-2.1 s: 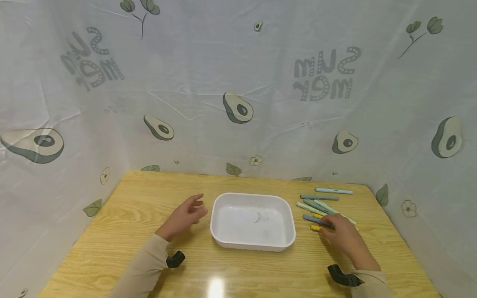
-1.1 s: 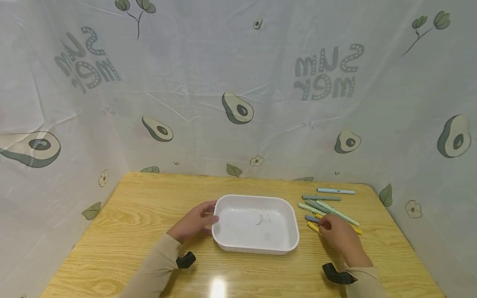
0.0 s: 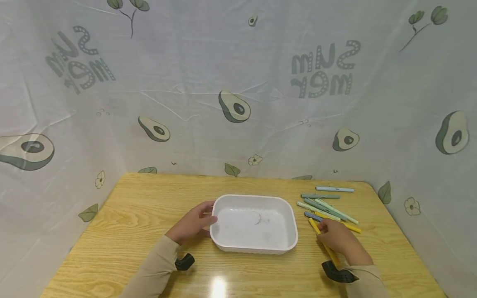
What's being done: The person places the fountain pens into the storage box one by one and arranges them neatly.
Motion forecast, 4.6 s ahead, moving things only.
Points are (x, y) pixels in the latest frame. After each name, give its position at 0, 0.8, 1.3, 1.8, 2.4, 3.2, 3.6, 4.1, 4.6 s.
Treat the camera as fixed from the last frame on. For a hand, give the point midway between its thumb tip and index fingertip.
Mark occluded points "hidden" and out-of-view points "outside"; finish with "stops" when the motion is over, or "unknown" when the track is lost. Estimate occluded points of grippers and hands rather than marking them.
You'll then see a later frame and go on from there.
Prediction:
yellow fountain pen: (323, 242) (316, 226) (317, 219) (316, 213) (318, 210) (317, 207) (318, 206) (317, 206) (321, 213)
right hand: (322, 233) (318, 211) (321, 204) (323, 198) (324, 195) (324, 193) (325, 191) (326, 192) (330, 198)

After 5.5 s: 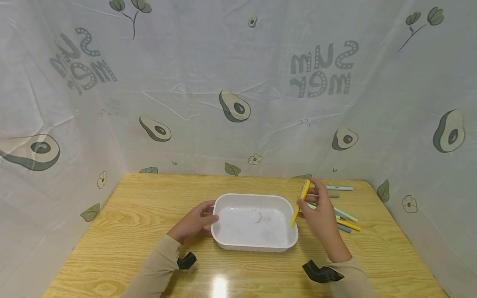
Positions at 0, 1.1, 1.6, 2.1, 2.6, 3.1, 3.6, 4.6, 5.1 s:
yellow fountain pen: (300, 204) (239, 219) (231, 220) stops
right hand: (308, 188) (242, 206) (234, 210) (233, 212) (233, 213) (236, 212) (292, 191) (323, 212) (323, 215)

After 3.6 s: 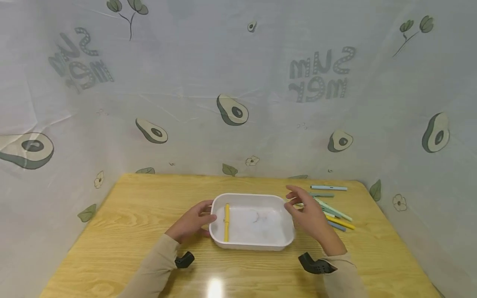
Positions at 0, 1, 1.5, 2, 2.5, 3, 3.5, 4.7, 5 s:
blue fountain pen: (328, 223) (321, 221) (319, 223) (314, 229) (312, 229) (310, 224) (308, 217) (305, 211) (305, 211)
right hand: (289, 196) (320, 217) (320, 219) (315, 221) (314, 222) (312, 217) (313, 204) (310, 196) (310, 196)

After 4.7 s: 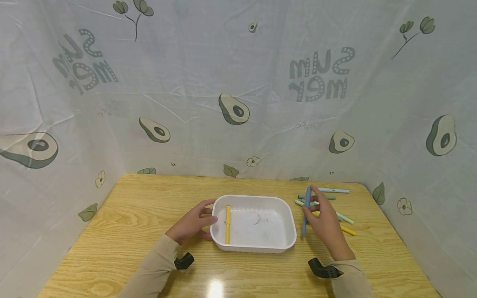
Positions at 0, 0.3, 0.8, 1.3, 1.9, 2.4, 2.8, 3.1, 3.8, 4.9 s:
blue fountain pen: (306, 211) (306, 211) (305, 211) (305, 211) (308, 211) (307, 211) (306, 211) (306, 211) (311, 202) (275, 206)
right hand: (311, 196) (311, 196) (310, 197) (311, 196) (314, 196) (314, 197) (313, 196) (313, 195) (319, 190) (280, 192)

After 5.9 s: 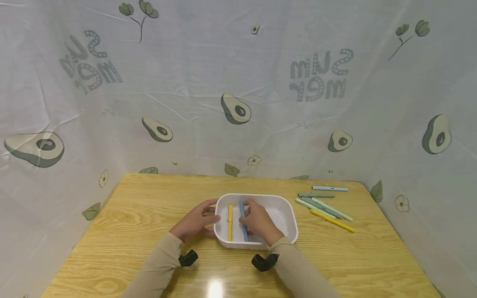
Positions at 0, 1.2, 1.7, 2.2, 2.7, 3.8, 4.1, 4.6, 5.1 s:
yellow fountain pen: (332, 221) (332, 221) (332, 221) (332, 221) (332, 221) (331, 219) (331, 218) (322, 223) (312, 225)
right hand: (246, 211) (244, 214) (243, 214) (271, 203) (312, 196) (332, 219) (332, 217) (320, 219) (315, 216)

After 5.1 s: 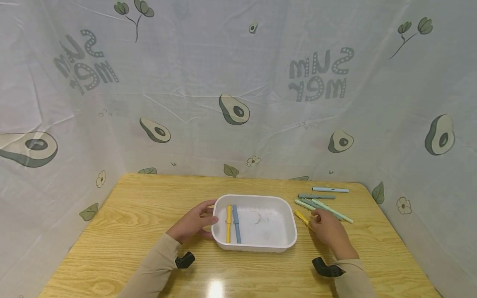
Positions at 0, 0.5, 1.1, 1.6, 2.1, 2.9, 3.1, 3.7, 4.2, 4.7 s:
yellow fountain pen: (312, 228) (311, 227) (309, 223) (306, 222) (303, 218) (303, 211) (303, 210) (305, 209) (308, 208) (310, 210)
right hand: (315, 218) (312, 222) (311, 217) (309, 215) (308, 208) (311, 197) (309, 197) (311, 195) (314, 194) (316, 195)

